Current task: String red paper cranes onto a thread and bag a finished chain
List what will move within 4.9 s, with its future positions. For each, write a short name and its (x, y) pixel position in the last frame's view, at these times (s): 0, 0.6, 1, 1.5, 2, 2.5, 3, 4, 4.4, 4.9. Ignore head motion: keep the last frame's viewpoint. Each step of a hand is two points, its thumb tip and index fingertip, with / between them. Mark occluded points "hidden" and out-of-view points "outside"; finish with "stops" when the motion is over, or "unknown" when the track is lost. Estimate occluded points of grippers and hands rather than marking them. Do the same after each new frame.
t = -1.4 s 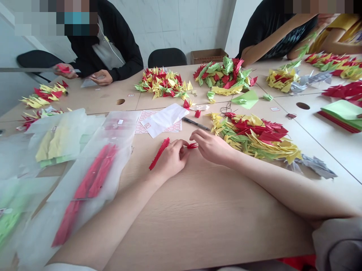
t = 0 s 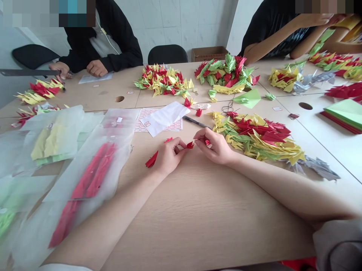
string of red paper cranes: (176, 150) (176, 148) (176, 149) (182, 144) (181, 146) (180, 149) (182, 146) (190, 151) stops
left hand: (190, 149)/(186, 151) (188, 146)/(185, 146) (188, 147)/(185, 146) (194, 150)/(192, 144) (190, 145)/(188, 147) (192, 148)/(190, 150) (189, 147)/(189, 147) (186, 145)/(187, 148) (188, 147)/(188, 149) (189, 148)/(189, 151)
right hand: (198, 143)/(196, 141) (193, 145)/(190, 142) (193, 147)/(191, 142) (194, 146)/(193, 145) (192, 142)/(193, 142) (191, 146)/(192, 147) (193, 145)/(193, 147) stops

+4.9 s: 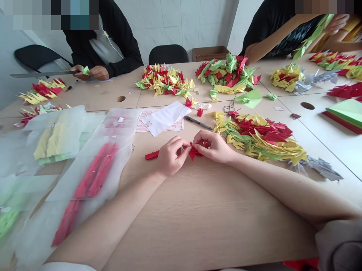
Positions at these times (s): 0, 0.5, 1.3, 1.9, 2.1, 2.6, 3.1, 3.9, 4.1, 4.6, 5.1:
string of red paper cranes: (191, 152) (191, 151) (182, 146) (186, 150) (187, 150) (188, 142) (187, 143) (188, 143) (187, 143) (185, 145) (181, 148)
left hand: (190, 147)/(190, 151) (191, 148)/(190, 149) (191, 147)/(190, 145) (191, 148)/(190, 151) (189, 146)/(190, 149) (186, 144)/(187, 142) (189, 145)/(189, 147) (188, 145)/(188, 148) (188, 145)/(188, 147) (187, 147)/(186, 150) (187, 146)/(188, 138)
right hand: (195, 146)/(196, 148) (195, 148)/(195, 148) (193, 146)/(192, 147) (198, 134)/(198, 136) (194, 143)/(193, 143) (196, 140)/(197, 141) (194, 143)/(194, 144) (195, 142)/(195, 144) (198, 136)/(198, 140) (195, 148)/(192, 146) (198, 141)/(193, 143)

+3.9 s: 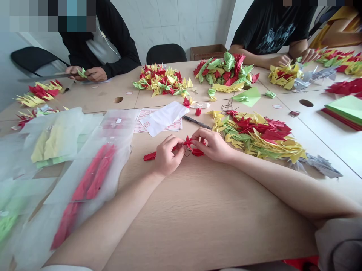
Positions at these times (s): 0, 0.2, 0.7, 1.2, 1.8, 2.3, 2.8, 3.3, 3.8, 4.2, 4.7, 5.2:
string of red paper cranes: (186, 143) (186, 143) (183, 145) (179, 149) (178, 150) (181, 147) (179, 150) (178, 151) (178, 150) (179, 149) (182, 147) (176, 149)
left hand: (186, 145)/(187, 148) (186, 145)/(186, 147) (186, 147)/(185, 150) (185, 146)/(187, 138) (185, 146)/(189, 142) (180, 147)/(184, 139) (187, 147)/(189, 150) (186, 146)/(187, 149) (187, 146)/(186, 148) (185, 145)/(189, 149) (179, 141)/(178, 140) (186, 143)/(186, 145)

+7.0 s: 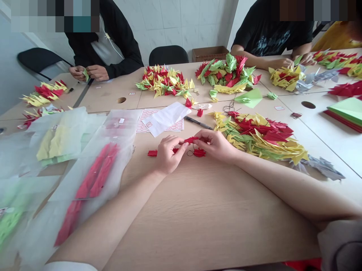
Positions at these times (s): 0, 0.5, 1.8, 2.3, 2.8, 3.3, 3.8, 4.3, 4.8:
string of red paper cranes: (177, 149) (178, 150) (180, 149) (181, 149) (186, 146) (183, 153) (184, 155) stops
left hand: (188, 144)/(188, 148) (189, 145)/(187, 148) (186, 145)/(185, 146) (187, 145)/(185, 144) (191, 148)/(191, 142) (190, 143)/(195, 152) (193, 149)/(200, 150) (192, 148)/(201, 151) (194, 150)/(202, 153)
right hand: (195, 142)/(193, 144) (196, 143)/(194, 145) (205, 138)/(202, 141) (192, 147)/(192, 137) (197, 137)/(197, 137) (201, 128)/(202, 132) (200, 129)/(203, 133) (197, 132)/(199, 138) (196, 133)/(204, 141)

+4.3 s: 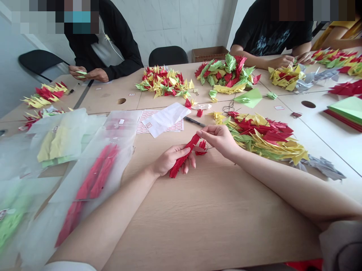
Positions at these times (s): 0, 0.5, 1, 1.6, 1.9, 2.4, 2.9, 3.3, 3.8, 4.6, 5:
left hand: (192, 148)/(201, 151) (194, 150)/(202, 153) (194, 148)/(196, 149) (187, 148)/(189, 154) (189, 150)/(189, 155) (191, 150)/(188, 157) (189, 151)/(188, 159) (189, 151)/(187, 159) stops
right hand: (197, 132)/(199, 139) (195, 134)/(204, 142) (196, 131)/(200, 141) (193, 146)/(190, 143) (193, 142)/(192, 142) (192, 143)/(191, 144) stops

